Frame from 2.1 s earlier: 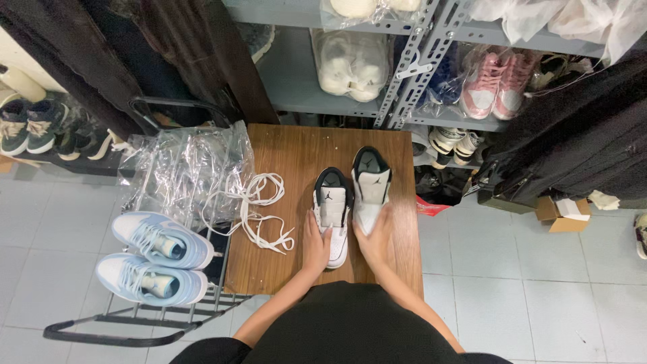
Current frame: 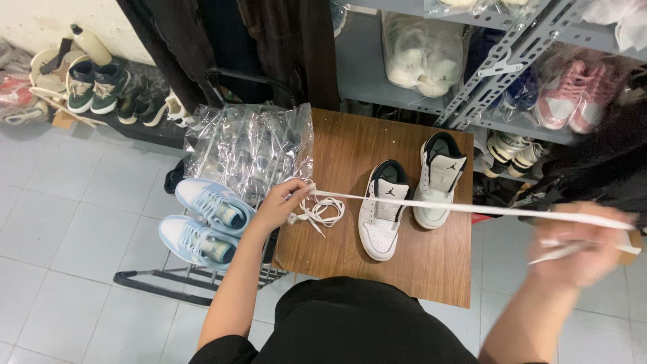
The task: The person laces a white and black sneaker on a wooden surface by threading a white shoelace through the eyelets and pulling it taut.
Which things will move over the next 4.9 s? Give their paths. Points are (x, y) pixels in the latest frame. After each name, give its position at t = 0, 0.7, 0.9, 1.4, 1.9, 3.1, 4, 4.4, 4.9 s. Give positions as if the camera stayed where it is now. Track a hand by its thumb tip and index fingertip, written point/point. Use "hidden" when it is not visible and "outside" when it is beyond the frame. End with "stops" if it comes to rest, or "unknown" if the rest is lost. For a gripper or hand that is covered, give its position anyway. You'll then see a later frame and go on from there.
white shoelace: (465, 208) (424, 164) (413, 180) (514, 200) (518, 194) (369, 231) (347, 228) (324, 225) (329, 227)
white shoelace: (319, 211) (319, 211) (319, 211) (322, 207) (327, 192) (333, 173) stops
left hand: (309, 190)/(313, 192) (392, 164)/(407, 167) (421, 189)/(438, 184) (338, 198)/(338, 204) (342, 207)/(343, 202) (356, 223)/(368, 195) (360, 234)/(360, 215) (396, 231)/(395, 226) (381, 226)/(381, 220)
right hand: (606, 224)/(578, 233) (538, 208)/(501, 183) (420, 191)/(406, 180) outside outside (438, 220)/(430, 229) (420, 232)/(420, 230) stops

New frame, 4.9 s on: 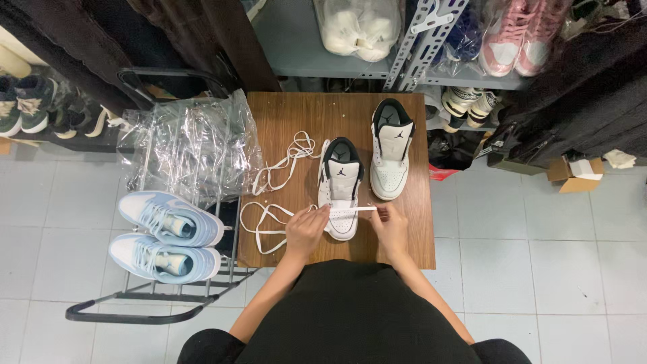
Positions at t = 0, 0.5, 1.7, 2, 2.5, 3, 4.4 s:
white shoelace: (278, 224) (281, 225) (280, 224) (279, 223) (282, 222) (405, 173) (330, 207)
left hand: (326, 216)/(326, 210) (341, 215)/(345, 206) (350, 204)/(350, 202) (331, 193)/(331, 190) (357, 220)/(336, 184) (355, 228)/(352, 218) (280, 218)/(277, 211)
right hand: (374, 211)/(376, 209) (368, 208)/(368, 204) (360, 210)/(354, 194) (357, 220)/(355, 199) (354, 199)/(355, 198) (534, 95)/(530, 97) (359, 208)/(360, 205)

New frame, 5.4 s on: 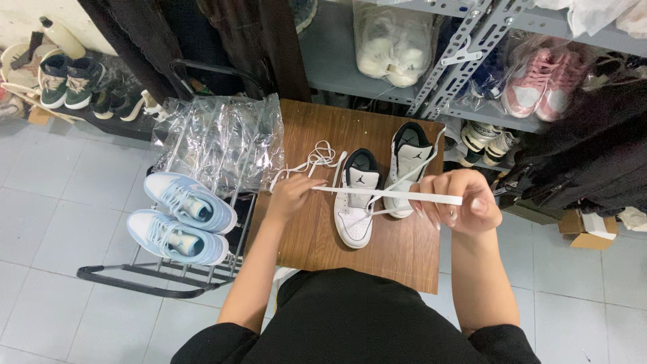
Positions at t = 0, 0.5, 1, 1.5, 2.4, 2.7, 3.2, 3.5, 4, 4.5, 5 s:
white shoelace: (379, 193) (365, 202) (330, 231) (326, 228) (330, 224) (330, 224) (375, 190) (416, 165) (385, 184) (365, 188) (382, 187)
left hand: (314, 188)/(324, 180) (332, 208)/(333, 198) (334, 207)/(336, 205) (338, 209)/(336, 209) (340, 210)/(339, 211) (345, 211)/(337, 209) (345, 211)/(330, 200) (333, 224)/(330, 211) (383, 151)/(394, 152) (314, 120)/(330, 113) (376, 164)/(391, 167)
right hand: (473, 207)/(454, 214) (318, 249)/(334, 245) (333, 203)/(331, 197) (353, 214)/(351, 210) (351, 213)/(350, 208) (353, 211)/(351, 206) (491, 135)/(486, 135) (530, 96)/(537, 102) (412, 144)/(415, 131) (433, 157)/(427, 160) (400, 171)/(392, 181)

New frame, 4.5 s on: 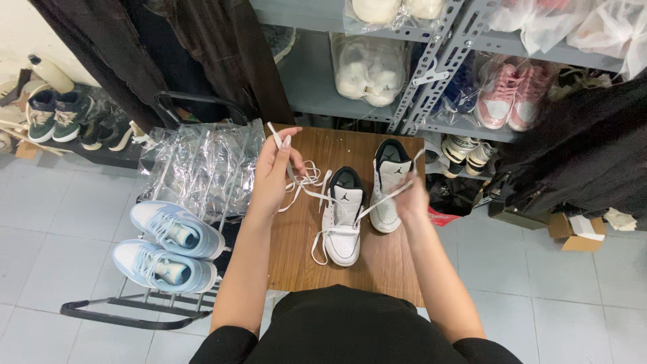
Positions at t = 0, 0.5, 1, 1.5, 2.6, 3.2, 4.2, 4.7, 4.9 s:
white shoelace: (344, 207) (358, 206) (351, 207) (351, 212) (353, 216) (356, 216) (346, 128) (354, 128) (357, 128)
left hand: (285, 147)/(300, 140) (351, 183)/(366, 185) (345, 184)/(364, 186) (347, 182)/(360, 181) (359, 207)/(365, 201) (360, 205)/(363, 203) (307, 17)/(307, 20) unknown
right hand: (410, 172)/(405, 175) (371, 191)/(365, 200) (354, 228)/(360, 241) (360, 243)/(358, 238) (373, 201)/(370, 195) (374, 203)/(367, 200) (343, 252)/(358, 248) (340, 246)/(360, 234) (329, 226)/(338, 217)

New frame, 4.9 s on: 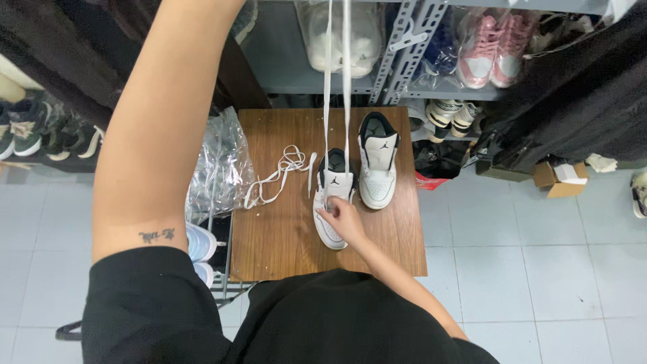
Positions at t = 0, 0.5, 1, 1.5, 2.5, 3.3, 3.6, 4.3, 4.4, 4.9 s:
white shoelace: (338, 106) (308, 201) (357, 205) (363, 200) (307, 223) (296, 223) (297, 224) (293, 217) stops
right hand: (320, 213)/(329, 202) (467, 166)/(459, 175) (556, 159)/(511, 178) (480, 165)/(488, 153) (393, 209)/(395, 205) (366, 213)/(366, 209) (359, 211)/(359, 208) (356, 210)/(361, 205) (355, 210)/(359, 201) (357, 213)/(351, 202)

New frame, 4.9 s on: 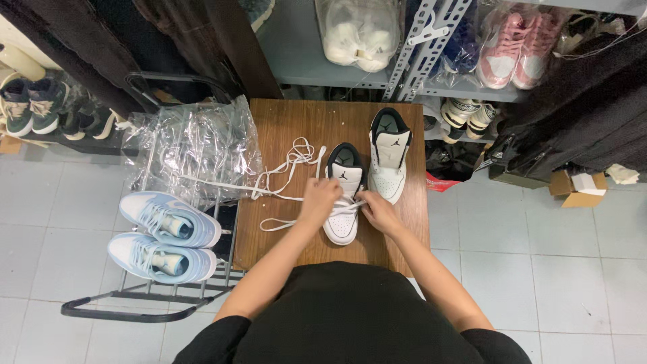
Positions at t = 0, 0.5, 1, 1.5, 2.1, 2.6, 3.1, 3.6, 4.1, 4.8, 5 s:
white shoelace: (298, 204) (288, 189) (267, 186) (294, 166) (368, 196) (291, 185) (292, 188) (319, 194) (330, 205) (341, 207) (339, 202)
left hand: (335, 195)/(338, 194) (130, 151)/(126, 155) (76, 138)/(79, 141) (124, 147)/(129, 144) (302, 195)/(303, 190) (226, 165)/(224, 152) (200, 168)/(196, 156) (272, 182)/(271, 176) (291, 198)/(286, 198) (304, 190)/(301, 174) (336, 191)/(334, 173)
right hand: (364, 208)/(359, 196) (363, 204)/(359, 195) (353, 207)/(356, 196) (376, 175)/(376, 176) (520, 147)/(497, 144) (357, 208)/(351, 193) (360, 209)/(359, 215) (376, 210)/(354, 213) (369, 207)/(362, 220) (374, 188)/(361, 191) (355, 191)/(348, 190)

